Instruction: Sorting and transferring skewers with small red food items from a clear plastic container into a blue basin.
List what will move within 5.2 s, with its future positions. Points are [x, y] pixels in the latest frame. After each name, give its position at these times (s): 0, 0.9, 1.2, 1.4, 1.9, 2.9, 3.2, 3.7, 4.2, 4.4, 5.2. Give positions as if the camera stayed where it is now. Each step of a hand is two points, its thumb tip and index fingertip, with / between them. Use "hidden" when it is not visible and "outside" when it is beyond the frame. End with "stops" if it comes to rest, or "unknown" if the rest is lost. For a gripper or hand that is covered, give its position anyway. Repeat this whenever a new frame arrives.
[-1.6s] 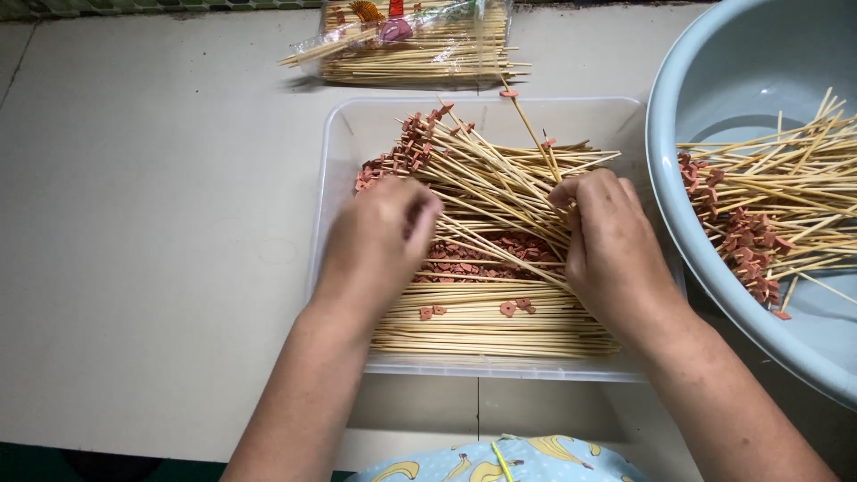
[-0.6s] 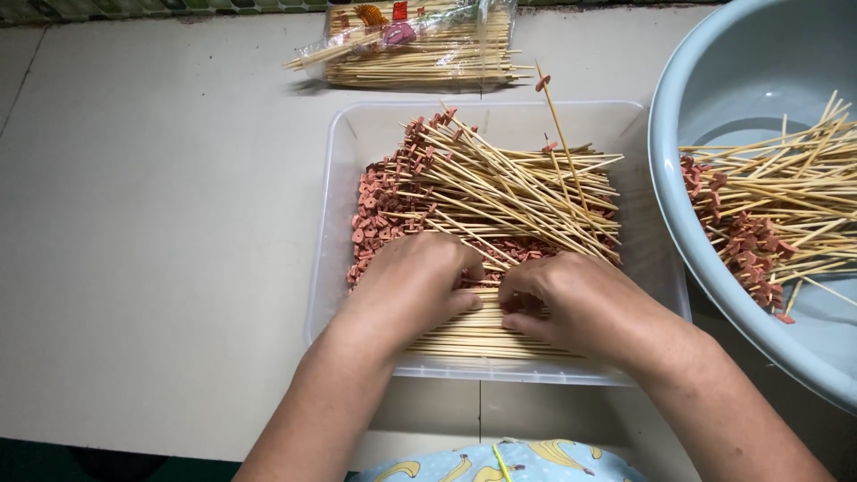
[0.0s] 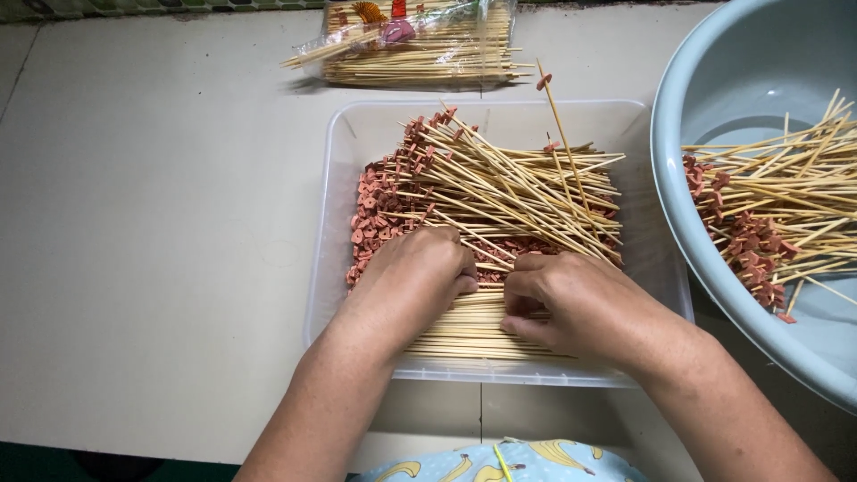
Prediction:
left hand: [466, 286]/[461, 283] [463, 276]/[468, 274] [460, 287]/[466, 272] [462, 289]/[461, 281] [462, 283]/[461, 272] [458, 281]/[449, 286] [453, 272]/[464, 263] [451, 268]/[447, 269] [447, 269]/[438, 270] [444, 268]/[438, 273] [464, 270]/[436, 271]
right hand: [517, 325]/[503, 305] [513, 309]/[508, 307] [511, 308]/[507, 307] [512, 310]/[505, 307] [515, 307]/[508, 307] [514, 308]/[509, 305] [517, 306]/[508, 304] [516, 308]/[508, 303] [519, 310]/[508, 302] [518, 309]/[507, 301] [517, 299]/[512, 295]

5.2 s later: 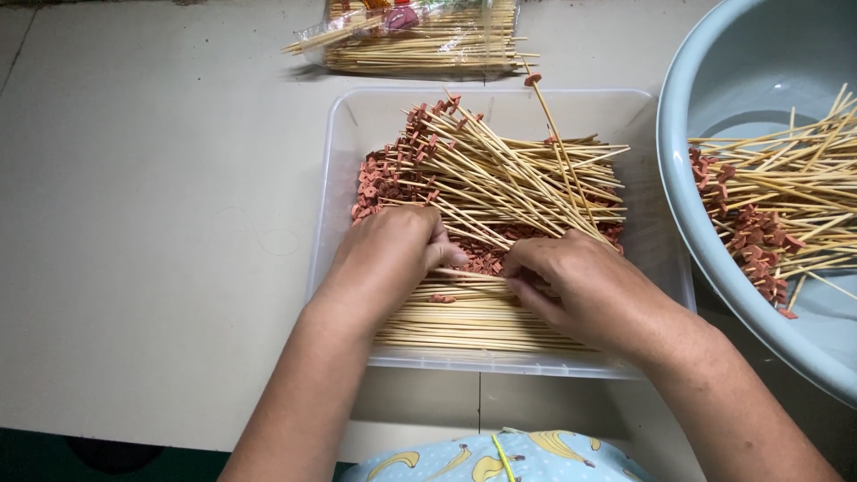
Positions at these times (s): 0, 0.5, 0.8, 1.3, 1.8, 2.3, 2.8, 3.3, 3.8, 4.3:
bamboo skewer: [493, 278] [495, 221] [497, 198] [495, 197] [495, 194] [496, 197] [500, 198] [508, 185] [523, 177] hidden
left hand: [464, 260]/[436, 262] [422, 162]/[426, 156] [394, 149]/[406, 139] [376, 152]/[383, 131] [380, 151]/[385, 133] [386, 154]/[390, 136] [399, 163]/[407, 148] [412, 169]/[404, 128] [439, 256]/[440, 263] [448, 261]/[439, 257]
right hand: [517, 290]/[512, 286] [536, 238]/[502, 213] [548, 233]/[517, 202] [544, 234]/[516, 204] [546, 230]/[520, 198] [543, 232]/[516, 200] [544, 231]/[516, 201] [553, 220]/[534, 194] [597, 208]/[569, 196] [558, 217]/[556, 191]

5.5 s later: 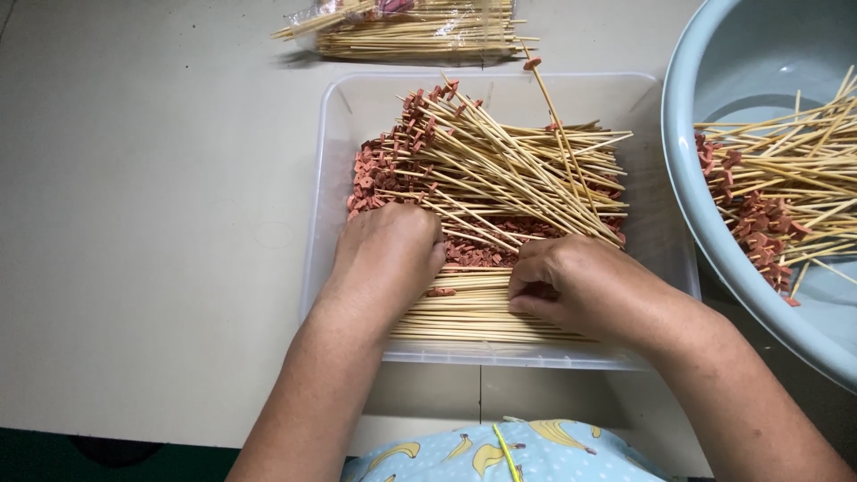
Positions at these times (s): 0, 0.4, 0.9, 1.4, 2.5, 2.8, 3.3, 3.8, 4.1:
bamboo skewer: hidden [497, 270] [508, 190] [491, 184] [495, 191] [500, 186] [526, 160] hidden hidden
left hand: [427, 242]/[413, 253] [456, 196]/[448, 210] [400, 134]/[392, 132] [375, 134]/[389, 111] [400, 147]/[398, 135] [413, 148]/[414, 132] [444, 233]/[440, 233] [429, 238]/[423, 217] [422, 232]/[420, 225]
right hand: [514, 306]/[523, 312] [511, 283]/[509, 278] [546, 221]/[523, 198] [544, 230]/[511, 185] [543, 228]/[505, 192] [544, 223]/[512, 188] [591, 189]/[567, 164] [567, 205]/[561, 177] [510, 312]/[517, 302]

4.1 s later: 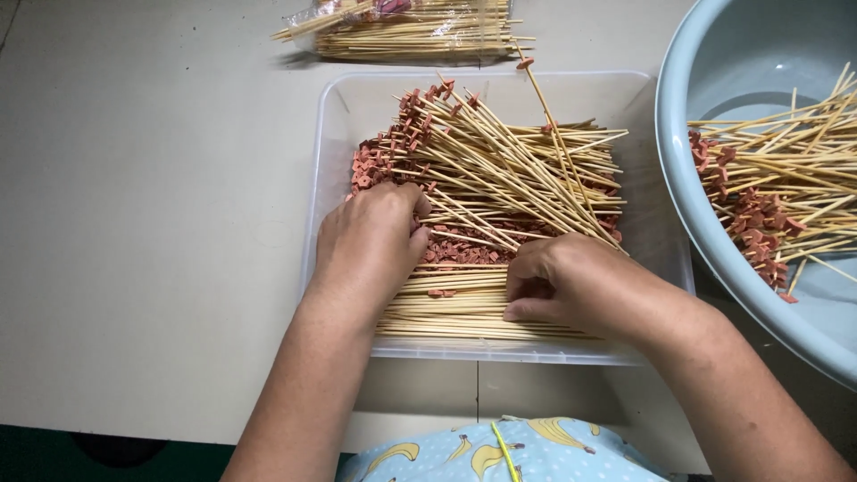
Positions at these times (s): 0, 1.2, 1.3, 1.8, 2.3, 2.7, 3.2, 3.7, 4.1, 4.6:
left hand: [420, 231]/[418, 225] [432, 243]/[425, 244] [437, 248]/[434, 255] [437, 249]/[437, 249] [414, 221]/[404, 196] [428, 234]/[413, 236] [432, 256]/[434, 259] [424, 260]/[422, 261] [424, 253]/[421, 249] [447, 288]/[436, 283]
right hand: [507, 310]/[514, 301] [517, 270]/[513, 274] [519, 266]/[517, 272] [517, 266]/[509, 268] [517, 267]/[508, 266] [517, 268]/[511, 270] [517, 270]/[514, 273] [519, 271]/[515, 273] [520, 269]/[514, 274] [505, 293]/[503, 274]

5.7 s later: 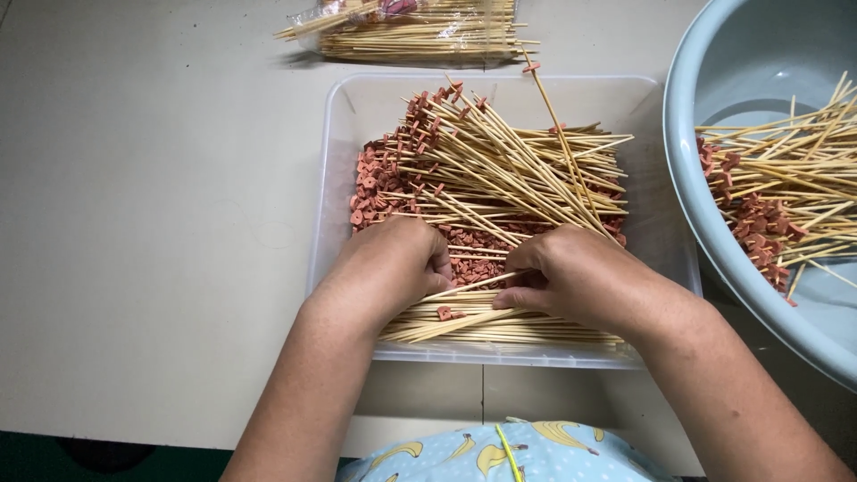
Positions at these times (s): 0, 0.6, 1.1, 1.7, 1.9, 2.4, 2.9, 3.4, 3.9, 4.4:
bamboo skewer: [498, 278] [488, 232] [519, 168] [518, 165] [517, 167] [515, 169] [514, 167] [497, 164] [479, 199] [498, 179]
left hand: [442, 286]/[436, 288] [448, 178]/[443, 177] [383, 143]/[389, 131] [363, 279]/[390, 278] [369, 285]/[398, 261] [368, 266]/[394, 261] [381, 261]/[397, 264] [449, 229]/[456, 219] [429, 141]/[434, 140] [404, 110]/[415, 94]
right hand: [509, 297]/[514, 288] [508, 236]/[504, 231] [548, 177]/[552, 186] [544, 180]/[547, 182] [544, 181]/[546, 183] [541, 188]/[543, 185] [539, 190]/[544, 192] [532, 203]/[525, 189] [511, 228]/[501, 215] [536, 217]/[511, 183]

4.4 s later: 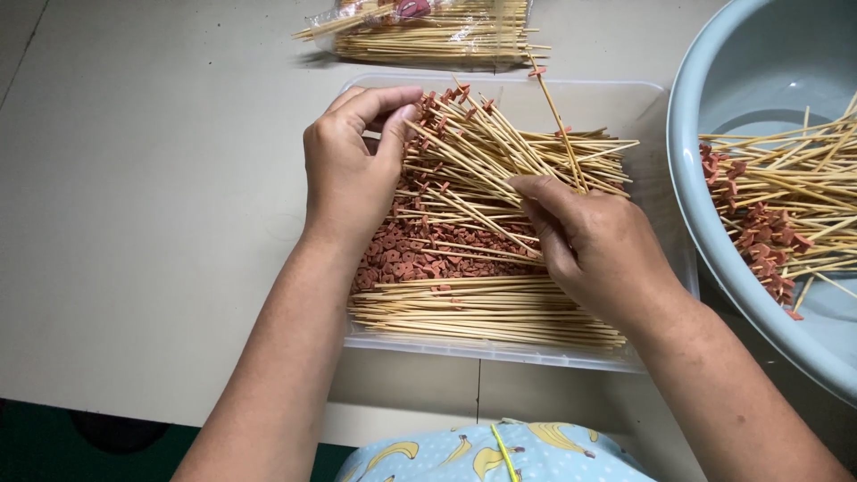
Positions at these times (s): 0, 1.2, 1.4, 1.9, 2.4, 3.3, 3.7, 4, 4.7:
bamboo skewer: [501, 179] [509, 176] [507, 176] [512, 177] [518, 176] [523, 172] hidden hidden hidden
small red disc: hidden [423, 109] [424, 116] [441, 123] [434, 120] hidden hidden hidden hidden
left hand: [411, 109]/[422, 94] [414, 114]/[427, 97] [423, 123]/[424, 104] [439, 133]/[440, 117] [440, 129]/[429, 97] [446, 155]/[437, 106] [456, 158]/[448, 155] [437, 264]/[443, 264] [424, 277]/[436, 284]
right hand: [537, 217]/[514, 184] [545, 211]/[520, 184] [546, 213]/[521, 185] [544, 211]/[523, 181] [576, 187]/[555, 179] [554, 197]/[539, 174] [491, 283]/[495, 286] [498, 325]/[492, 308] [500, 326]/[497, 315]

